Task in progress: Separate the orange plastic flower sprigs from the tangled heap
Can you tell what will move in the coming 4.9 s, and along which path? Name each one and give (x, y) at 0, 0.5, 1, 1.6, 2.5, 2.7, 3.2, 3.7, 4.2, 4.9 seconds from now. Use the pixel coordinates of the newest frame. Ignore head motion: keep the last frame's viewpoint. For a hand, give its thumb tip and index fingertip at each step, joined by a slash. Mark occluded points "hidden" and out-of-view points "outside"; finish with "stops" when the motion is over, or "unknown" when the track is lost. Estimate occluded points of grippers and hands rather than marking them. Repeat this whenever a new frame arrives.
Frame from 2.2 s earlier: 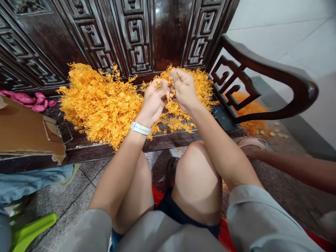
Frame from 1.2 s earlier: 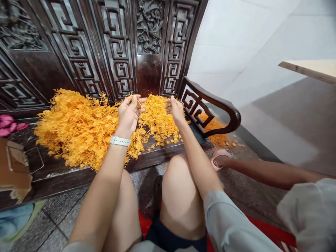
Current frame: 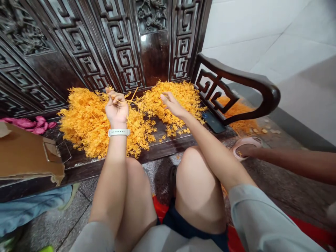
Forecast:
branched orange plastic flower sprig: hidden (152, 99) (158, 98) (153, 92) (148, 85) (143, 81) (154, 100) (154, 91) (153, 101) (148, 96)
left hand: (112, 89)/(113, 83) (114, 88)/(124, 88) (157, 93)/(157, 99) (157, 94)/(154, 100) (147, 96)/(148, 102) (137, 88)/(145, 96) (158, 104)/(155, 113) (152, 97)/(149, 98) (148, 95)/(147, 100) (154, 94)/(154, 97)
right hand: (160, 93)/(160, 94) (154, 89)/(160, 95) (157, 80)/(157, 93) (156, 83)/(158, 95) (156, 77)/(160, 99) (170, 70)/(166, 94) (155, 86)/(150, 100) (158, 82)/(157, 95) (155, 85)/(154, 94) (150, 87)/(149, 96)

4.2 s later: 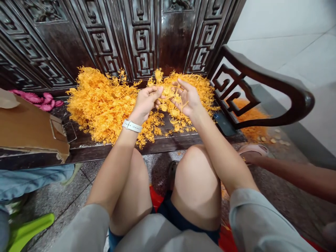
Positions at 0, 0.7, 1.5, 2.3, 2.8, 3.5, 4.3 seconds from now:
branched orange plastic flower sprig: (168, 93) (165, 86) (166, 94) (166, 106) (172, 113) (147, 95) (161, 83)
left hand: (164, 85)/(162, 91) (171, 85)/(170, 88) (173, 90)/(169, 93) (166, 87)/(164, 97) (170, 78)/(166, 90) (142, 76)/(146, 82) unknown
right hand: (174, 76)/(169, 85) (170, 77)/(164, 87) (173, 75)/(169, 87) (173, 77)/(169, 95) (193, 49)/(183, 79) (183, 79)/(183, 78) (155, 84)/(158, 92)

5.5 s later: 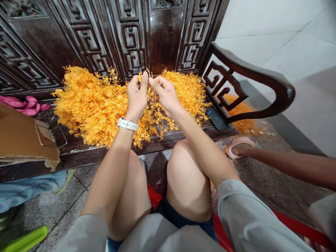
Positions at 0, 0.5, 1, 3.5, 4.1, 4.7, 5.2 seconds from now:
branched orange plastic flower sprig: (150, 85) (153, 90) (163, 85) hidden hidden hidden hidden
long orange plastic flower sprig: hidden hidden hidden (134, 80) (143, 69) (140, 65) (117, 66)
left hand: (149, 70)/(145, 86) (147, 64)/(147, 87) (157, 68)/(156, 88) (128, 60)/(128, 73) (149, 67)/(146, 75) (131, 56)/(143, 59) (132, 65)/(131, 67)
right hand: (149, 73)/(153, 85) (151, 79)/(155, 87) (162, 77)/(165, 86) unknown

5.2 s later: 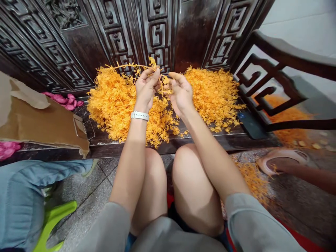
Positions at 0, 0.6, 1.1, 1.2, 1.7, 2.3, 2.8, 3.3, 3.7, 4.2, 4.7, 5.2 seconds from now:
long orange plastic flower sprig: (144, 68) (144, 62) (139, 59) (137, 62) (138, 57) (151, 60) (139, 59) (169, 56) (176, 64) (175, 58) (162, 63) (123, 56)
left hand: (159, 66)/(157, 68) (167, 63)/(160, 70) (168, 71)/(160, 77) (165, 70)/(158, 77) (165, 72)/(159, 75) (169, 80)/(165, 79) (165, 80)/(160, 81) (180, 87)/(177, 86) (181, 92)/(176, 92) (181, 83)/(177, 86) (174, 79)/(173, 83) (145, 65)/(147, 76)
right hand: (175, 72)/(172, 74) (253, 51)/(232, 38) (243, 55)/(207, 39) (239, 57)/(206, 41) (218, 65)/(192, 60) (202, 69)/(176, 72) (191, 72)/(177, 78) (188, 71)/(173, 77) (186, 71)/(178, 84) (188, 71)/(176, 85) (193, 66)/(183, 88) (256, 64)/(223, 86)

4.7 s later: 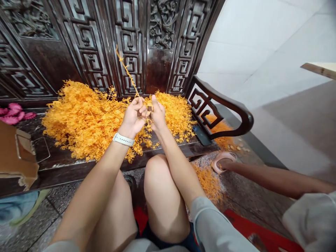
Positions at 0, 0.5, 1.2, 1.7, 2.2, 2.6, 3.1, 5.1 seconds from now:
long orange plastic flower sprig: (133, 84) (98, 73) (111, 83) (118, 80) (137, 99) (150, 112) (153, 124) (135, 96)
left hand: (143, 98)/(142, 100) (119, 84)/(120, 92) (125, 87)/(126, 92) (127, 92)/(129, 96) (157, 121)/(155, 126) (153, 119)/(143, 125) (150, 117)/(152, 111) (148, 109)/(142, 115)
right hand: (157, 90)/(151, 105) (192, 95)/(178, 106) (131, 131)/(139, 141) (161, 106)/(154, 107) (155, 104)/(146, 106) (151, 110)/(154, 104) (144, 115)/(148, 110) (169, 110)/(170, 119)

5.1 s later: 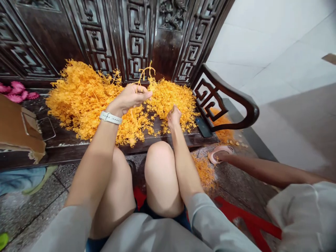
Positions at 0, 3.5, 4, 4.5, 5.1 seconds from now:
long orange plastic flower sprig: (143, 78) hidden (154, 107) (149, 108) (143, 105)
tiny orange plastic floret: hidden hidden (170, 173) (179, 72) hidden
right hand: (174, 98)/(174, 108) (167, 166)/(167, 164) (170, 173)/(170, 175) (199, 132)/(194, 132) (168, 166)/(168, 166)

